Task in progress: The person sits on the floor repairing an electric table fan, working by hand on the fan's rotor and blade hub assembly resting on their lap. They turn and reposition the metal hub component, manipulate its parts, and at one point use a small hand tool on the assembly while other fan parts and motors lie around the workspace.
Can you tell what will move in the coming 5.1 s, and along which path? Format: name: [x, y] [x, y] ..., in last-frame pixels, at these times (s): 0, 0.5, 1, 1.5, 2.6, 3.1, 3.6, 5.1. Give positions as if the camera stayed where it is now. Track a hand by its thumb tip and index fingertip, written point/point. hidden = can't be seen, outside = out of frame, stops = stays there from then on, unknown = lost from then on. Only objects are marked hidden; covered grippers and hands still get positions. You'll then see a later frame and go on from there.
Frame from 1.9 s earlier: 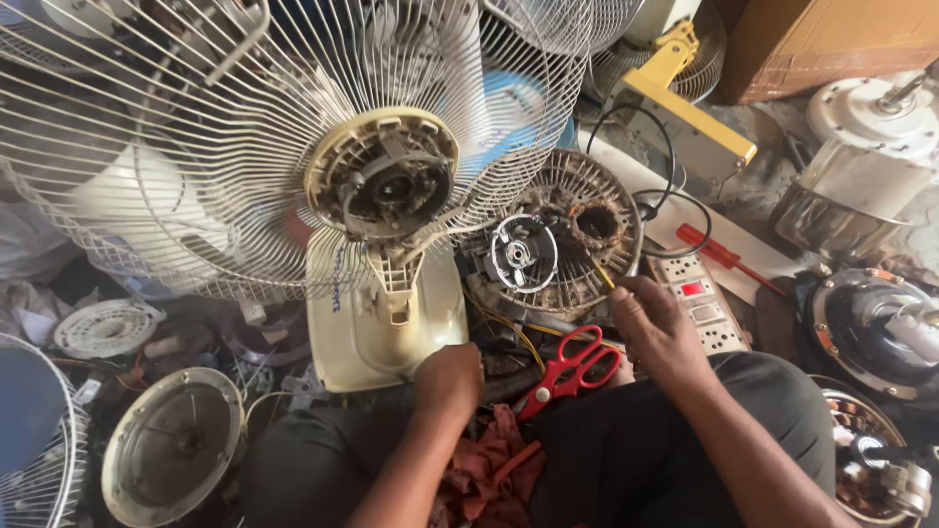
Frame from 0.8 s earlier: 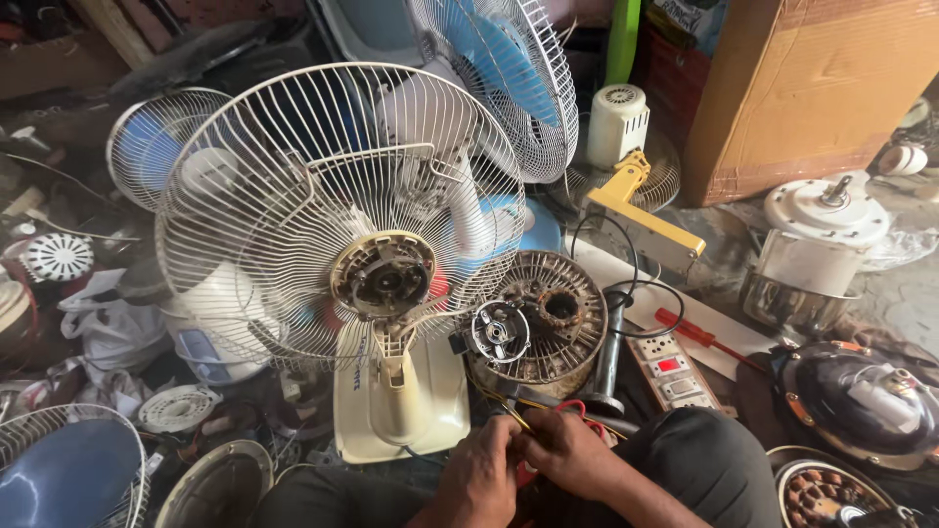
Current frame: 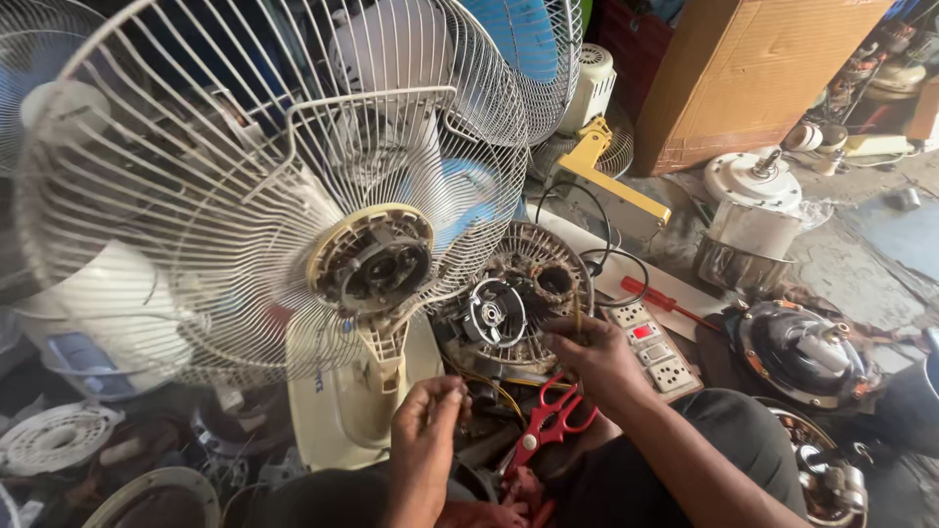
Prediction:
small yellow screwdriver: [578, 318] [497, 329] [553, 336] [513, 332] [523, 321] [553, 345] hidden [591, 336]
left hand: [455, 392]/[460, 385] [486, 352]/[461, 338] [465, 351]/[462, 332] [480, 347]/[470, 335] [496, 331]/[466, 323] [487, 331]/[452, 320] [488, 334]/[477, 329] [527, 333]/[494, 321]
right hand: [548, 337]/[548, 333] [498, 346]/[503, 338] [562, 357]/[547, 323] [516, 346]/[519, 334] [538, 347]/[526, 319] [537, 352]/[519, 328] [537, 343]/[525, 337] [589, 346]/[592, 347]

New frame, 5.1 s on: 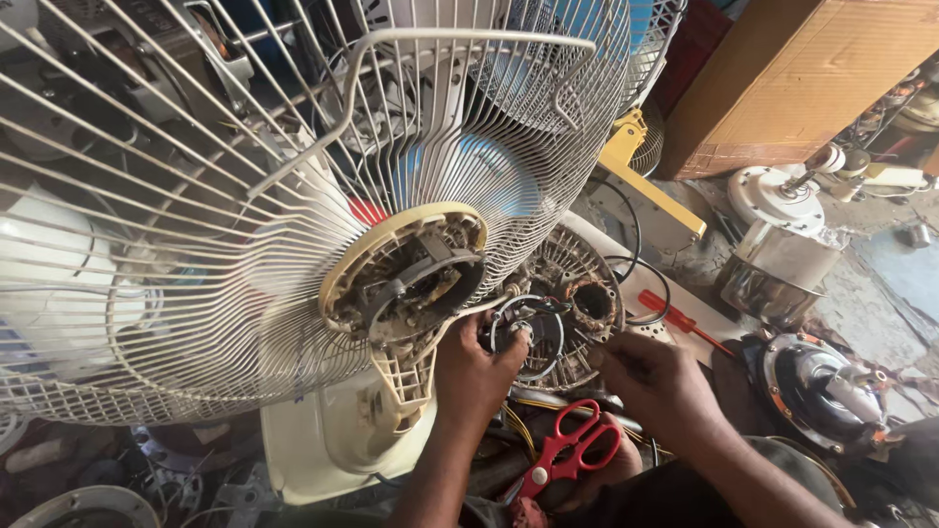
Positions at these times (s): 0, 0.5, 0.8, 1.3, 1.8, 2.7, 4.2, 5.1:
left hand: [527, 335]/[490, 316] [524, 337]/[486, 318] [525, 339]/[486, 319] [520, 345]/[509, 321] [523, 340]/[508, 329] [527, 330]/[498, 306] stops
right hand: [596, 358]/[597, 357] [568, 363]/[553, 337] [560, 362]/[545, 337] [560, 344]/[551, 344] [569, 359]/[560, 352] [577, 359]/[551, 334] [584, 353]/[563, 333] [576, 365]/[560, 337]

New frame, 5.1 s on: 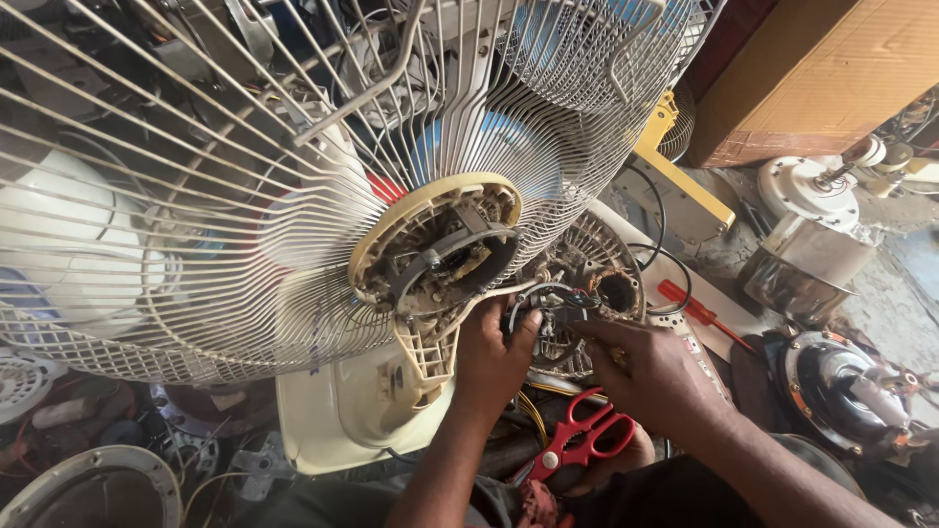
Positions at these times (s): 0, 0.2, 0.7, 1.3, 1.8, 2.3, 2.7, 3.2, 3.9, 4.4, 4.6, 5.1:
left hand: [537, 313]/[518, 290] [538, 313]/[519, 291] [532, 317]/[522, 310] [534, 309]/[516, 294] [538, 312]/[526, 302] [533, 310]/[521, 309] [534, 311]/[521, 303] [534, 314]/[522, 298] [534, 314]/[522, 300] [536, 317]/[525, 313] [535, 315]/[522, 306] [537, 312]/[522, 298]
right hand: [590, 351]/[575, 323] [590, 350]/[573, 323] [583, 335]/[585, 335] [596, 323]/[579, 308] [588, 342]/[564, 318] [585, 338]/[580, 332] [584, 338]/[565, 317] [586, 343]/[565, 325] [585, 343]/[564, 322] [585, 331]/[564, 321] [595, 342]/[583, 334] [593, 350]/[572, 326]

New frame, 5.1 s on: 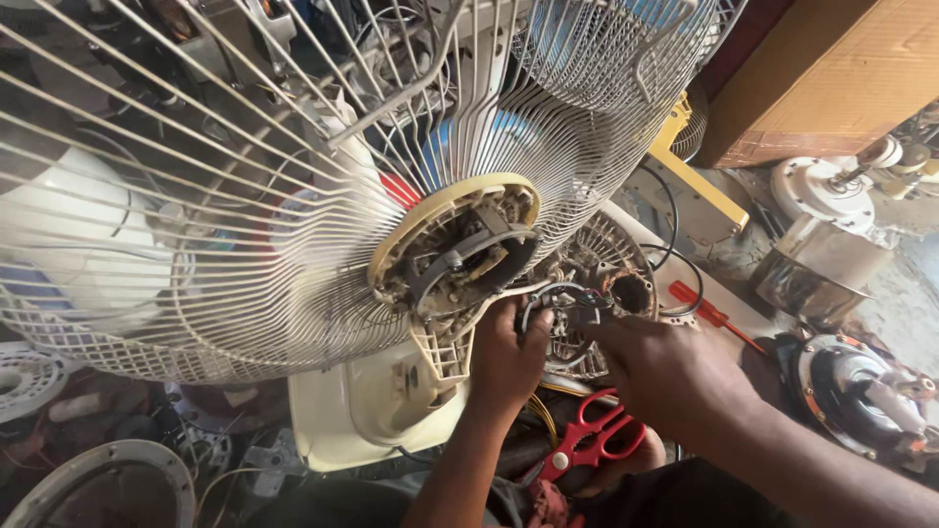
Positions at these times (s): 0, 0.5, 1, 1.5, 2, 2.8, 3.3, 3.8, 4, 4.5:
left hand: [546, 312]/[531, 298] [544, 314]/[529, 296] [544, 320]/[529, 321] [546, 314]/[536, 300] [545, 313]/[533, 293] [549, 312]/[539, 300] [549, 314]/[537, 305] [549, 313]/[533, 294] stops
right hand: [603, 351]/[582, 326] [598, 357]/[582, 328] [587, 335]/[586, 337] [607, 349]/[591, 323] [597, 348]/[580, 322] [596, 341]/[572, 315] [592, 338]/[571, 321] [607, 352]/[591, 327] [604, 361]/[594, 331] [595, 359]/[582, 330]

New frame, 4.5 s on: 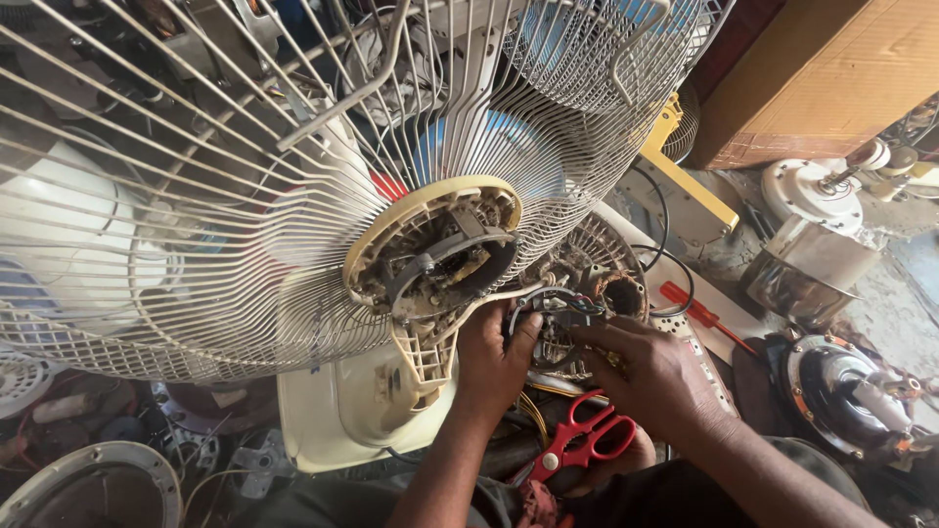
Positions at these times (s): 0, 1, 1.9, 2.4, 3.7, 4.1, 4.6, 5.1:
round metal motor end cover: [547, 324] [552, 327] [552, 323] [544, 321] [512, 308] [512, 308] [523, 313] [541, 316]
small yellow screwdriver: [607, 355] [613, 352] [615, 375] [615, 388] [547, 405] [572, 411] [563, 324] [551, 310]
left hand: [536, 316]/[528, 293] [540, 316]/[530, 300] [539, 316]/[527, 308] [529, 314]/[511, 283] [522, 419]/[515, 419] [548, 446]/[540, 441] [525, 373]/[468, 288] [545, 362]/[511, 301]
right hand: [587, 359]/[573, 331] [594, 357]/[578, 328] [595, 352]/[574, 327] [593, 386]/[590, 358] [554, 423]/[556, 409] [556, 437]/[551, 444] [548, 341]/[557, 338] [545, 328]/[555, 316]

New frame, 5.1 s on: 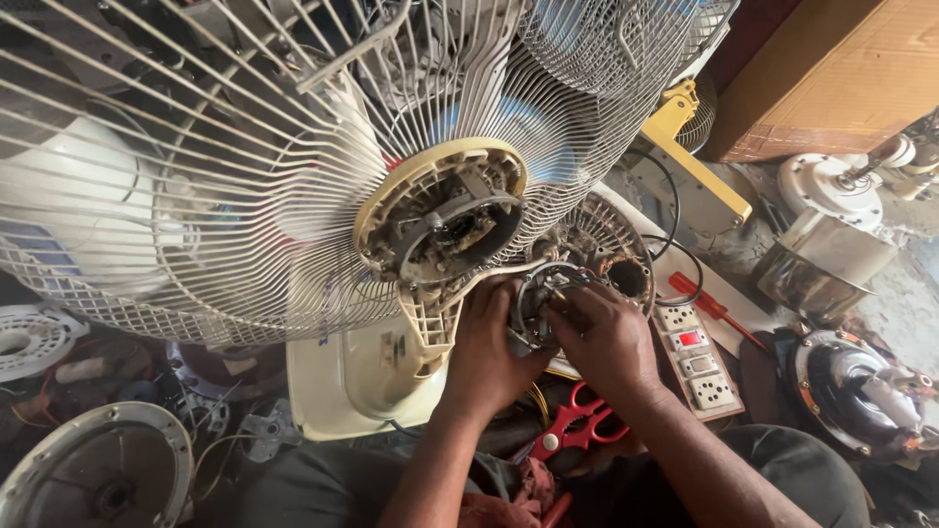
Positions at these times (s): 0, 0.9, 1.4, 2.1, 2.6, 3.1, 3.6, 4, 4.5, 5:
round metal motor end cover: [547, 301] [546, 298] [552, 298] [557, 296] [564, 290] [561, 296] stops
small yellow screwdriver: [558, 296] [593, 354] [602, 350] hidden hidden [609, 351] [609, 348] stops
left hand: [550, 347]/[519, 285] [531, 316]/[507, 281] [541, 316]/[513, 280] [548, 318]/[526, 287] [557, 314]/[534, 288] stops
right hand: [551, 314]/[562, 302] [581, 357]/[575, 325] [591, 353]/[580, 321] [578, 366]/[562, 325] [592, 347]/[570, 315] [600, 355]/[588, 324] [584, 345]/[572, 324] [589, 342]/[575, 320] [604, 359]/[585, 324] [607, 358]/[591, 326]

